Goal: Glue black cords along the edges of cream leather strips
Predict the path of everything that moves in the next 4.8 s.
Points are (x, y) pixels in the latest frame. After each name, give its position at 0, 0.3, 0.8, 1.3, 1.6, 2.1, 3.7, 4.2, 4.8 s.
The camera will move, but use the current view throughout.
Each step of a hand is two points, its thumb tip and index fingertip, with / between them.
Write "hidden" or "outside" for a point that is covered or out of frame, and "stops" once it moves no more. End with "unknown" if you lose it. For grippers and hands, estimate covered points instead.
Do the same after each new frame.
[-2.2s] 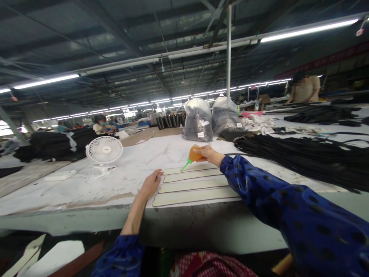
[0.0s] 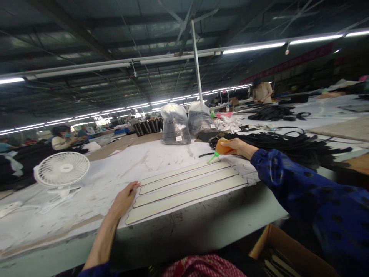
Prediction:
orange glue bottle with green nozzle: (223, 146) (231, 146) (236, 146) (237, 145) (244, 135) (218, 82) hidden (103, 192) (103, 192)
black cord: hidden hidden hidden hidden hidden hidden (214, 153) (222, 181) (183, 245)
left hand: (136, 189)/(138, 182) (136, 190)/(138, 182) (137, 189)/(137, 181) (135, 186)/(134, 179) (134, 185)/(133, 179) (130, 181)/(128, 176) unknown
right hand: (220, 144)/(220, 144) (228, 143)/(229, 143) (231, 142)/(234, 142) (239, 139)/(233, 141) (250, 127)/(240, 128) (230, 75)/(210, 89) (220, 153)/(220, 153) (238, 179)/(225, 172) (191, 253)/(184, 257)

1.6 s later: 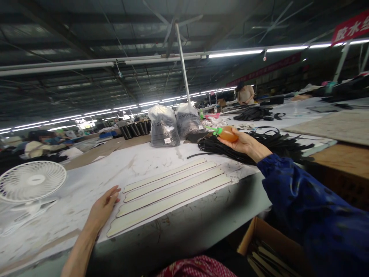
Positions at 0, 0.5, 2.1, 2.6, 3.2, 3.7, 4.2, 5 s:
orange glue bottle with green nozzle: (228, 135) (200, 85) hidden (83, 203) stops
black cord: hidden hidden (202, 153) (205, 182) (168, 251) (165, 212) (164, 215) (162, 214)
right hand: (233, 128)/(224, 129) (210, 78)/(193, 92) (207, 154)/(208, 153) (220, 179)/(208, 173) (176, 258)/(169, 263) (122, 221)/(116, 224) (119, 226)/(112, 229) (120, 226)/(115, 231)

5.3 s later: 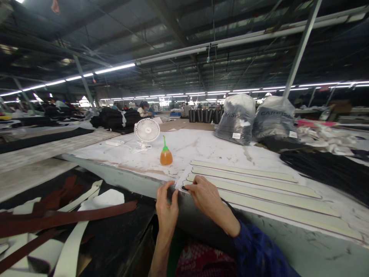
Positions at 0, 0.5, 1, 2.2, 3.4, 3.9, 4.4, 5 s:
black cord: (227, 203) (227, 204) (228, 205) (275, 216) (266, 211) (266, 211) (244, 200) (243, 203)
left hand: (176, 190)/(174, 183) (176, 191)/(180, 184) (177, 190)/(180, 183) (177, 194)/(191, 187) (178, 194)/(191, 188) (206, 195)/(217, 188) (204, 198)/(221, 195) (203, 198)/(221, 196)
right hand: (190, 188)/(184, 190) (191, 188)/(185, 188) (192, 188)/(186, 189) (226, 193)/(214, 193) (229, 198)/(215, 197) (228, 199)/(214, 196) (269, 204)/(253, 202) (269, 208)/(252, 206)

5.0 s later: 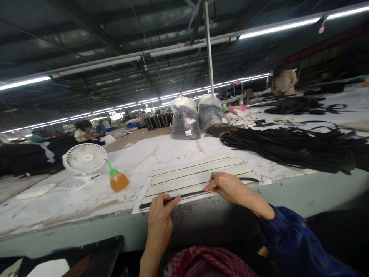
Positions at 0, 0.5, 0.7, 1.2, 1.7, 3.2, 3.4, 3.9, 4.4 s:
black cord: (197, 193) (197, 193) (198, 192) (210, 190) (208, 190) (195, 194) stops
left hand: (165, 207)/(180, 196) (167, 204)/(178, 194) (185, 197)/(194, 189) (193, 197)/(207, 189) (194, 195)/(206, 188) (228, 191)/(235, 185) (228, 191)/(236, 185) (233, 194)/(237, 188) (229, 192)/(237, 185)
right hand: (214, 187)/(204, 191) (215, 188)/(205, 192) (214, 188)/(205, 193) (237, 180)/(227, 183) (237, 183)/(228, 186) (258, 176)/(256, 173) (263, 168)/(260, 169) (251, 179)/(248, 182) (256, 169)/(253, 168)

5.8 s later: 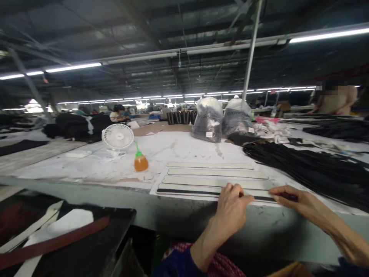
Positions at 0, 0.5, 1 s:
left hand: (246, 203)/(256, 200) (155, 194)/(158, 189) (158, 193)/(161, 189)

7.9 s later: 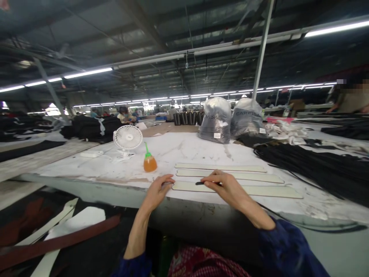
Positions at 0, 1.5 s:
cream leather strip: (242, 190) (234, 189)
black cord: (277, 216) (176, 188)
left hand: (172, 184)/(173, 176) (168, 187)/(173, 184)
right hand: (205, 182)/(200, 181) (180, 185)/(173, 188)

